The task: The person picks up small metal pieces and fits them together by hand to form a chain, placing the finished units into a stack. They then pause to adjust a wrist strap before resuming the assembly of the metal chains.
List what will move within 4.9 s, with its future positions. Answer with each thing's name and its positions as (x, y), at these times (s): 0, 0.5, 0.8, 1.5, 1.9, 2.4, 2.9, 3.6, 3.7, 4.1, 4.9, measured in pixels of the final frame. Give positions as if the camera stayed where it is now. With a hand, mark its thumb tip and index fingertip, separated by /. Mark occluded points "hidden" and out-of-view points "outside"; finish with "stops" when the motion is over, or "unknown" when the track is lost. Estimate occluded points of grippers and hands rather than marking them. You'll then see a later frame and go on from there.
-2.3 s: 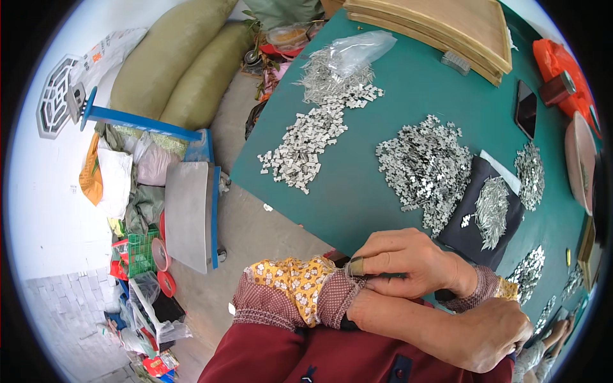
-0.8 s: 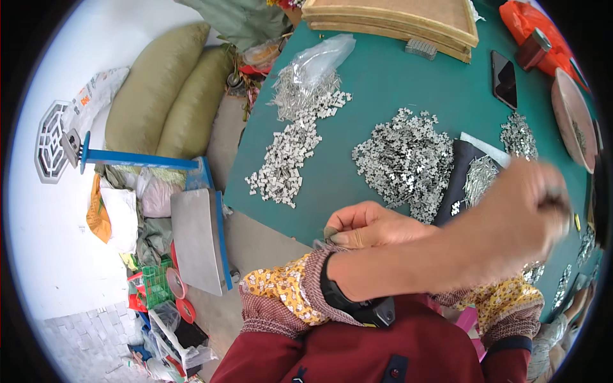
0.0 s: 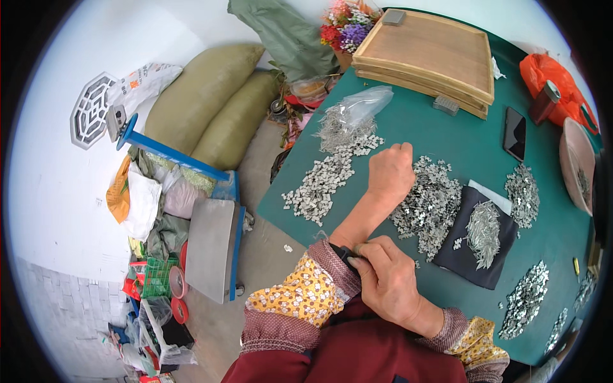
left hand: (403, 160)/(402, 159) (395, 173)/(398, 171) (390, 183)/(394, 178) (392, 177)/(398, 167) (484, 290)/(491, 273) (478, 277)/(478, 272) (487, 287)/(481, 286) (466, 268)/(467, 252) (470, 262)/(468, 245) (471, 285)/(470, 266) outside
right hand: (357, 260)/(359, 252) (349, 277)/(350, 256) (341, 274)/(339, 260) (360, 268)/(352, 259) (333, 279)/(325, 285) (339, 273)/(330, 287) (345, 294)/(338, 289) (276, 294)/(277, 292) (270, 294)/(271, 293) (286, 309)/(275, 307) (319, 308)/(311, 297)

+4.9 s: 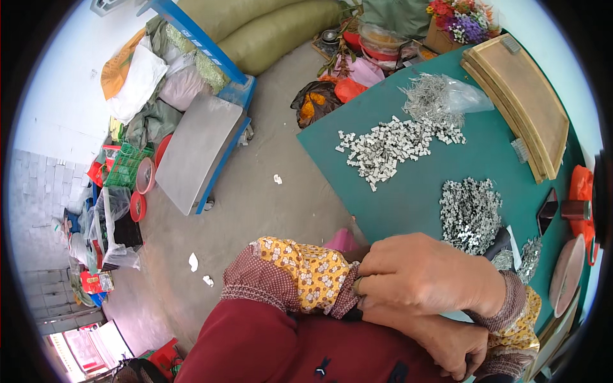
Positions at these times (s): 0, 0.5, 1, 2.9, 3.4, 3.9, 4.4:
left hand: outside (369, 276)/(367, 277) (479, 299)/(479, 296) (433, 367)/(427, 368) outside outside outside
right hand: (375, 304)/(373, 290) (377, 319)/(365, 299) (382, 303)/(376, 287) (359, 268)/(352, 263) (389, 285)/(374, 275) (399, 281)/(389, 269) (388, 291)/(375, 283)

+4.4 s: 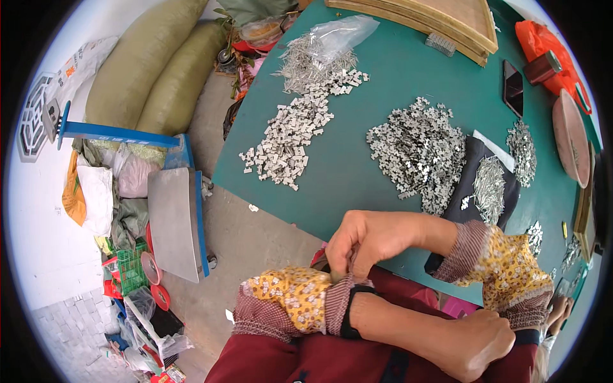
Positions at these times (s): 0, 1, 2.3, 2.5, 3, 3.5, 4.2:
left hand: (483, 368)/(480, 359) (489, 367)/(489, 355) (437, 294)/(488, 257) unknown
right hand: (357, 282)/(339, 281) (345, 283)/(333, 283) (304, 269)/(301, 267) (295, 268)/(295, 267) (353, 301)/(355, 284) (344, 293)/(346, 285) (353, 279)/(346, 272)

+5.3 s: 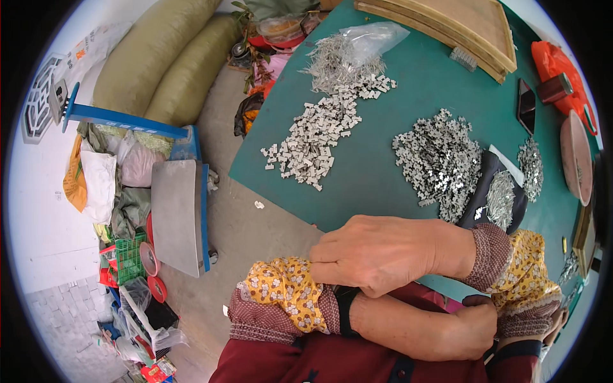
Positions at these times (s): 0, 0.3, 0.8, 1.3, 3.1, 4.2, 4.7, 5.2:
left hand: (476, 336)/(479, 325) (469, 328)/(470, 317) (473, 322)/(471, 313) (470, 325)/(468, 319) (461, 121)/(460, 123) (394, 120)/(393, 116) (381, 145)/(385, 133) (393, 146)/(395, 136)
right hand: (339, 280)/(337, 270) (348, 273)/(352, 262) (361, 288)/(371, 279) (385, 244)/(388, 241) (406, 211)/(400, 209) (336, 285)/(343, 251) (348, 271)/(354, 258) (330, 286)/(336, 280)

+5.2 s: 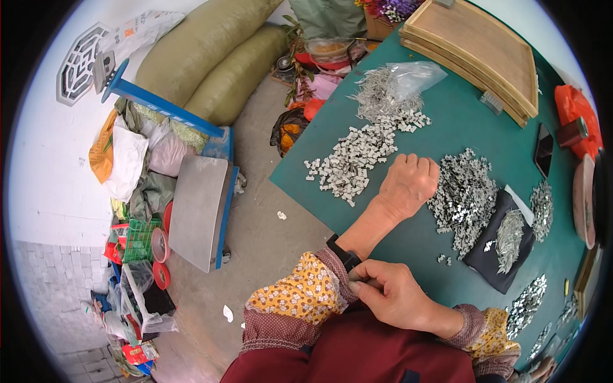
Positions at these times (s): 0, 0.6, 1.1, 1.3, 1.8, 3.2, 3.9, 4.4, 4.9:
left hand: (422, 175)/(425, 167) (466, 293)/(465, 285) (490, 351)/(489, 341) (492, 350)/(493, 338) (497, 355)/(498, 342) (420, 106)/(419, 107) (386, 119)/(383, 125) (411, 136)/(410, 141) (412, 160)/(408, 159)
right hand: (351, 290)/(356, 286) (457, 195)/(451, 176) (358, 281)/(341, 274) (363, 277)/(349, 271) (356, 277)/(347, 270) (416, 204)/(411, 200) (352, 294)/(359, 277) (368, 290)/(376, 286) (351, 288)/(364, 281)

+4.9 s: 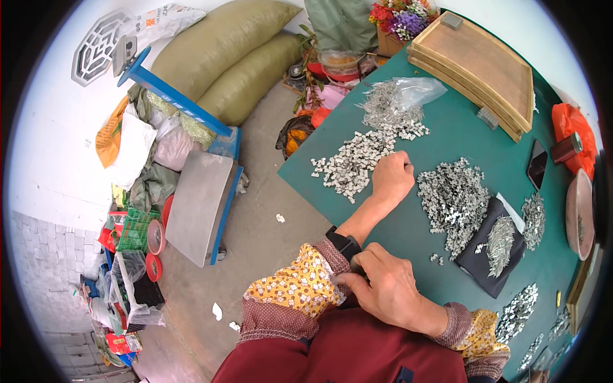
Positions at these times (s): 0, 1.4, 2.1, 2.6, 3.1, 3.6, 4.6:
left hand: (409, 166)/(406, 166) (425, 230)/(426, 228) (393, 147)/(389, 150) (415, 150)/(411, 156) (491, 359)/(490, 346) outside/(481, 371) (471, 372)/(475, 357)
right hand: (347, 275)/(360, 268) (357, 264)/(368, 258) (351, 277)/(353, 264) (373, 277)/(370, 271) (372, 294)/(366, 287) (368, 292)/(361, 284) (367, 287)/(358, 280)

